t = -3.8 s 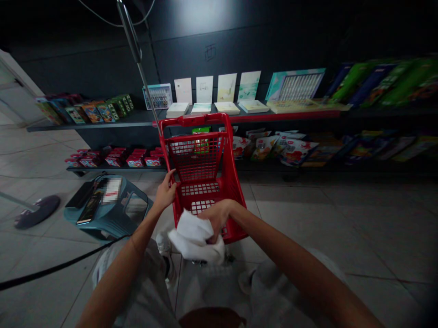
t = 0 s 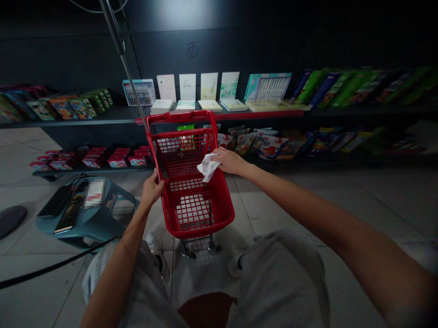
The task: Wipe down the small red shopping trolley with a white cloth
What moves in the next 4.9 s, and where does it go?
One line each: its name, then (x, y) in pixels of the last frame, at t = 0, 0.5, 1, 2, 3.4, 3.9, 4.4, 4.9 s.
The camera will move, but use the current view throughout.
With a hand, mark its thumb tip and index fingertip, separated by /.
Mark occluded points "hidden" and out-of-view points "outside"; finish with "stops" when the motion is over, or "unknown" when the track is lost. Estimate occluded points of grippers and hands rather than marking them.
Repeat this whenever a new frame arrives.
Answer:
small red shopping trolley: (190, 175) (183, 174) (186, 173) (204, 163) (204, 160) stops
white cloth: (209, 167) (202, 153) (204, 152) (222, 157) (237, 143) (218, 169) (210, 172) (206, 178)
left hand: (163, 182)/(163, 170) (153, 175)/(149, 164) (203, 233)/(194, 231) (194, 211)/(183, 206) (174, 193)/(176, 186) (168, 190)/(171, 186) stops
right hand: (217, 163)/(213, 164) (208, 152)/(206, 150) (212, 150)/(209, 149) (229, 158)/(225, 153) (241, 155)/(244, 147) (209, 172)/(214, 167) (210, 169)/(206, 168) (200, 175)/(202, 172)

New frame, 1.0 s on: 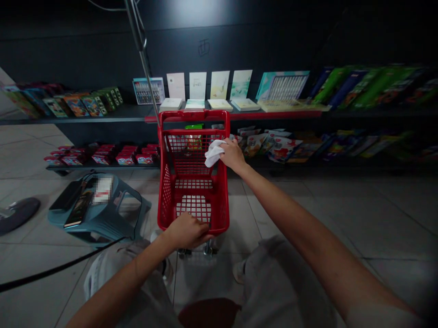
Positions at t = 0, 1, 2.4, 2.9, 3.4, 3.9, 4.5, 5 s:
small red shopping trolley: (194, 173) (213, 163) (214, 160) stops
white cloth: (214, 152) (233, 158) (249, 144) (228, 170) (219, 172) (215, 178) (197, 184) (182, 193)
left hand: (211, 237)/(202, 233) (202, 212)/(191, 206) (181, 192)/(184, 186) (175, 190)/(179, 185) (172, 189)/(176, 184) (174, 190)/(179, 185) (178, 189)/(179, 184) (179, 190)/(178, 186)
right hand: (223, 150)/(219, 149) (240, 159)/(235, 153) (253, 156)/(257, 148) (218, 173)/(224, 167) (219, 169)/(215, 168) (209, 176)/(211, 172) (193, 182)/(198, 179) (179, 198)/(177, 191)

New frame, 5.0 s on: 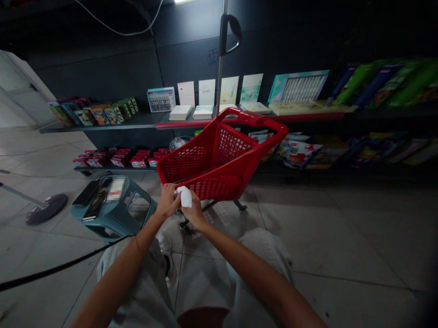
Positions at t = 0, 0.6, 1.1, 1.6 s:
white cloth: (185, 196) (259, 167) (236, 178) (194, 198)
right hand: (182, 200)/(181, 194) (256, 169)/(257, 165) (227, 180)/(227, 177) (188, 207)/(184, 199)

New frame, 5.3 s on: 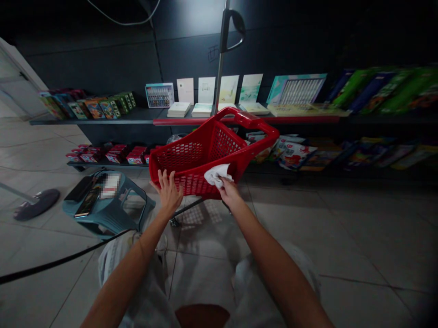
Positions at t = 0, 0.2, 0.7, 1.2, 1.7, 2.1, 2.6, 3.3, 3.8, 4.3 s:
small red shopping trolley: (207, 159) (207, 160) (209, 159) (209, 159) (204, 160) (202, 159) (196, 158) stops
white cloth: (218, 175) (232, 171) (214, 165) (230, 156) (253, 162) (251, 157) (234, 165) (223, 185) (231, 174) (232, 163)
left hand: (180, 186)/(174, 172) (185, 189)/(179, 170) (192, 184)/(187, 170) (190, 188)/(190, 172) (182, 180)/(181, 170) (178, 177)/(177, 170) (170, 174)/(169, 165) (180, 180)/(174, 160) (189, 178)/(182, 159) (189, 179)/(183, 159)
right hand: (218, 176)/(220, 175) (233, 171)/(236, 169) (216, 171)/(210, 165) (230, 166)/(221, 162) (256, 164)/(255, 158) (251, 160)/(257, 157) (231, 168)/(237, 161) (221, 189)/(223, 184) (234, 175)/(236, 171) (233, 162)/(240, 159)

